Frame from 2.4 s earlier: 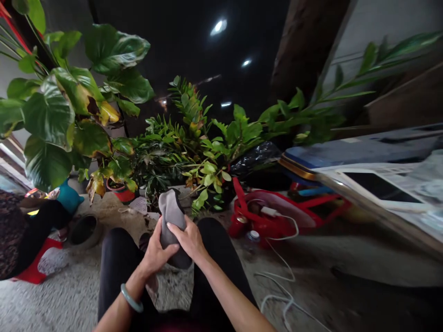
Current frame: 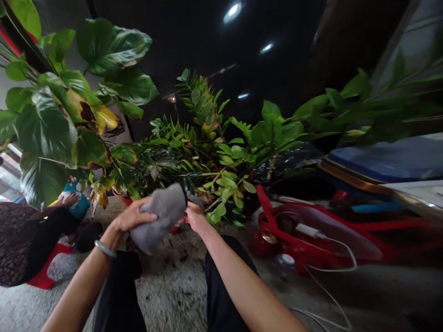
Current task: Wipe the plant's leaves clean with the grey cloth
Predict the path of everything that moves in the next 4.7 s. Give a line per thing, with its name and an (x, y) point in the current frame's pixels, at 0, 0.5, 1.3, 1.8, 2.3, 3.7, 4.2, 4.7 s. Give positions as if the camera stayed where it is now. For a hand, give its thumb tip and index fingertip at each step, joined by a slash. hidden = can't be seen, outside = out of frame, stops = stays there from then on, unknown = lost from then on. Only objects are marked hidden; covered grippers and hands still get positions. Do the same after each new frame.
grey cloth: (160, 218) (162, 225) (143, 197) (136, 197) (132, 187) (176, 203) (171, 198) (169, 209)
left hand: (157, 217)/(162, 203) (159, 230)/(167, 213) (143, 200)/(143, 192) (136, 201)/(136, 195) (132, 192)/(131, 184) (171, 208)/(177, 189) (169, 202)/(174, 186) (167, 214)/(169, 197)

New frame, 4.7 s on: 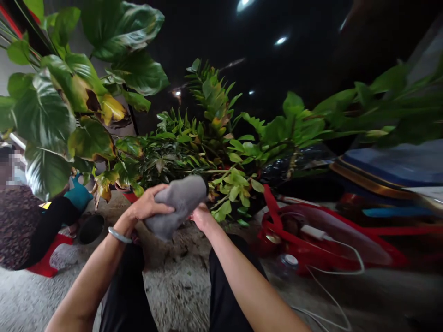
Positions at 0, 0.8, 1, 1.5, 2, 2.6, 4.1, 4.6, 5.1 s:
grey cloth: (176, 205) (174, 201) (160, 212) (150, 227) (154, 235) (154, 224) (179, 222) (177, 217) (176, 216)
left hand: (174, 210)/(175, 192) (175, 208)/(177, 189) (156, 216)/(159, 195) (151, 223)/(150, 209) (154, 228)/(153, 215) (150, 223)/(151, 206) (182, 219)/(187, 204) (180, 217)/(184, 201) (177, 220)/(179, 202)

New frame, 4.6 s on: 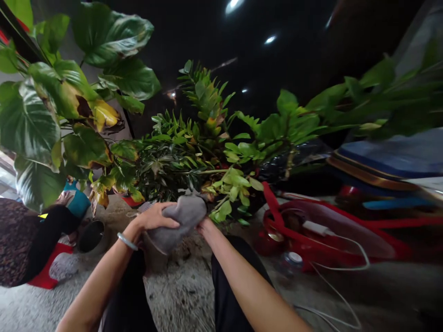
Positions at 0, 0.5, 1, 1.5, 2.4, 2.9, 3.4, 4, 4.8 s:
grey cloth: (176, 222) (175, 221) (155, 211) (147, 214) (148, 173) (173, 175) (168, 182) (166, 194) (186, 222)
left hand: (179, 222)/(182, 205) (176, 226)/(177, 206) (159, 218)/(156, 201) (149, 213)/(146, 204) (149, 182)/(147, 170) (174, 184)/(172, 168) (166, 189)/(168, 173) (162, 201)/(164, 183) (190, 227)/(185, 218)

